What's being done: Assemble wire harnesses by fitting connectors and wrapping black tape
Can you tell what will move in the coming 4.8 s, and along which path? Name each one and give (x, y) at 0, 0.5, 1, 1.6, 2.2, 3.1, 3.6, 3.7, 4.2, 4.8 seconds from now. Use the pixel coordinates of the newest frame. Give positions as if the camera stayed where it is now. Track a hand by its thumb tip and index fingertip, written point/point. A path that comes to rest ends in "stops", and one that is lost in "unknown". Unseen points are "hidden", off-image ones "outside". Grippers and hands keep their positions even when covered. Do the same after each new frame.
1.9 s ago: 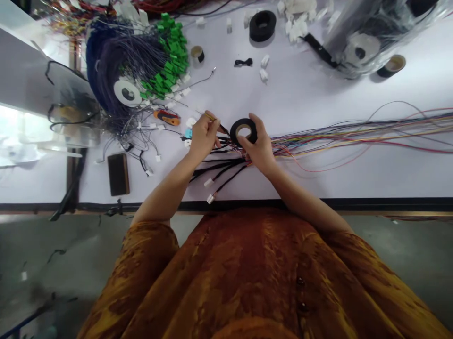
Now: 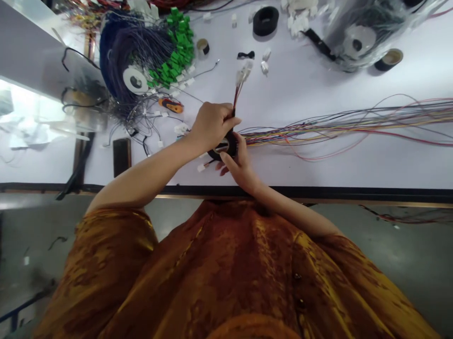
black tape roll: (224, 147) (232, 119) (240, 123) (234, 122) (249, 114) (271, 102) stops
multicolored wire harness with connectors: (258, 138) (256, 141) (251, 139) (248, 136) (261, 130) (265, 135) (275, 143) (273, 144) (267, 144) (266, 146)
left hand: (240, 119)/(229, 124) (236, 139)/(233, 145) (230, 129)/(229, 130) (227, 129)/(228, 131) (226, 122)/(226, 125) (226, 152)/(229, 150) (222, 152)/(224, 142) (220, 152)/(221, 141) (229, 146)/(229, 144) (220, 120)/(223, 130)
right hand: (219, 154)/(228, 131) (236, 132)/(232, 119) (238, 134)/(237, 129) (236, 130)/(221, 122) (224, 141)/(229, 152) (230, 133)/(236, 139) (232, 146)/(236, 142) (235, 145)/(236, 140) (229, 128)/(232, 133) (227, 138)/(233, 139)

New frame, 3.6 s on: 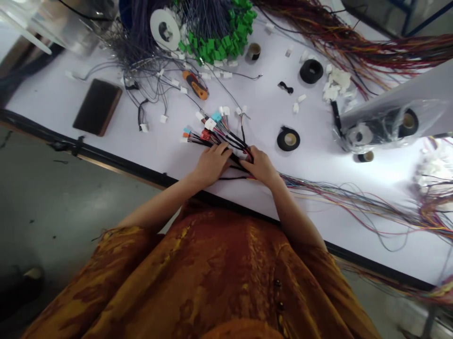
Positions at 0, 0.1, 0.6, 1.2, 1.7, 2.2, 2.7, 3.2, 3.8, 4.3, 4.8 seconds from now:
multicolored wire harness with connectors: (280, 179) (278, 178) (275, 177) (275, 179) (274, 176) (284, 178) (268, 167) (274, 172) (270, 173) (270, 172) (264, 167)
left hand: (228, 162)/(234, 152) (227, 161)/(231, 150) (241, 162)/(241, 159) (251, 139)/(244, 146) (247, 141)/(239, 147) (246, 147)/(242, 145) (242, 138)/(235, 140) (243, 154)/(237, 148) (240, 159)/(237, 154) (246, 154)/(241, 149) (241, 157)/(238, 156)
right hand: (240, 160)/(244, 158) (243, 161)/(245, 156) (248, 144)/(246, 149) (241, 152)/(243, 155) (240, 155)/(243, 156) (246, 167)/(252, 159) (335, 194)/(334, 189) (345, 208)/(351, 199) (305, 180)/(300, 176) (302, 168)/(303, 166) (305, 155)/(309, 157)

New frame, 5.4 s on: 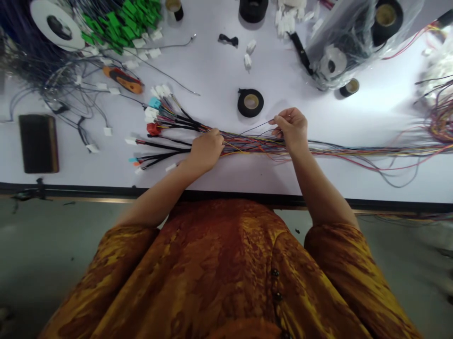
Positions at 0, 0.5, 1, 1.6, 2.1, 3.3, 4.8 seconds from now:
multicolored wire harness with connectors: (237, 145) (262, 147) (229, 142) (222, 141) (221, 141) (216, 139) (214, 137)
left hand: (222, 146)/(221, 148) (212, 153)/(209, 152) (171, 132)/(170, 124) (135, 102)/(147, 100) (134, 95)/(164, 103) (135, 101)/(158, 96) (135, 101)/(139, 97)
right hand: (273, 115)/(278, 117) (227, 148)/(225, 147) (204, 158)/(201, 158) (158, 121)/(162, 128) (169, 116)/(171, 123) (166, 110)/(175, 125) (166, 125)/(167, 116)

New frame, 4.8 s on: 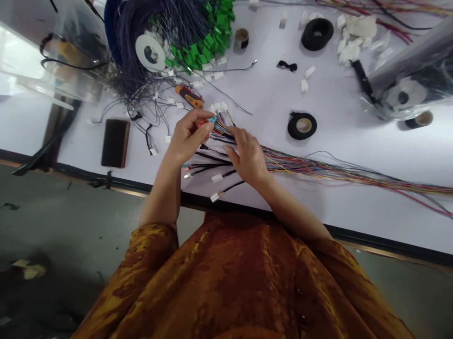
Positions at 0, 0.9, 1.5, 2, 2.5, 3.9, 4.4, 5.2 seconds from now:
black tape roll: (302, 125) (300, 126) (247, 122) (226, 130) (257, 121) hidden (275, 135) (272, 134)
multicolored wire harness with connectors: (270, 160) (273, 158) (270, 157) (269, 155) (271, 158) (296, 161) (311, 164) (310, 165)
left hand: (212, 123)/(212, 117) (222, 121)/(215, 125) (224, 114)/(222, 117) (224, 110)/(219, 117) (220, 112)/(216, 113) (248, 113)/(241, 124) (253, 125)/(248, 127) (263, 136)/(258, 137)
right hand: (227, 143)/(226, 134) (307, 118)/(312, 121) (239, 105)/(246, 108) (223, 163)/(219, 157) (258, 121)/(258, 107) unknown

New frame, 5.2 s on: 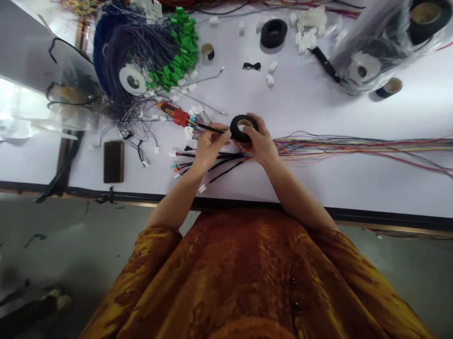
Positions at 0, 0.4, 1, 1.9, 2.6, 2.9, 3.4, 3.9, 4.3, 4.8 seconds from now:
black tape roll: (243, 128) (236, 131) (250, 124) (268, 115) stops
multicolored wire harness with connectors: (280, 149) (261, 153) (246, 149) (265, 161) (261, 168) (277, 163) (241, 169) (263, 158) (266, 161) (260, 154)
left hand: (230, 130)/(229, 133) (229, 133)/(229, 134) (223, 133)/(221, 136) (217, 134)/(221, 136) (223, 153)/(225, 153) (223, 153)/(224, 155) (221, 154)/(222, 158) (216, 143)/(218, 152) (222, 147)/(222, 150) (221, 141)/(216, 143)
right hand: (242, 121)/(244, 115) (231, 140)/(227, 130) (224, 139)/(229, 144) (226, 145)/(229, 146) (231, 155)/(235, 157) (227, 151)/(225, 151) (156, 81)/(158, 88) (227, 156)/(227, 155) (226, 155)/(230, 154) (323, 155)/(321, 152)

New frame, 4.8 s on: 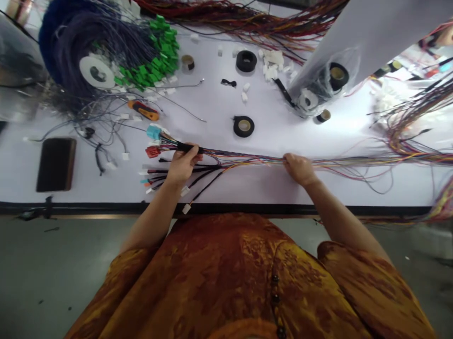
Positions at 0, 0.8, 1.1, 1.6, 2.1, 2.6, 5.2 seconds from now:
black tape roll: (243, 126) (243, 126) (243, 126) (243, 126) (243, 126) (219, 135) hidden
multicolored wire harness with connectors: (237, 159) (238, 159) (239, 158) (240, 157) (235, 156) (233, 157) (246, 158)
left hand: (201, 145)/(196, 147) (197, 145)/(196, 144) (200, 144)/(196, 144) (199, 143)/(195, 144) (202, 142)/(196, 144) (203, 144)/(200, 145) (212, 141)/(203, 142)
right hand: (285, 162)/(284, 160) (315, 161)/(322, 150) (283, 158)/(282, 161) (307, 159)/(305, 160) (256, 127)/(259, 128) (212, 123)/(217, 127) unknown

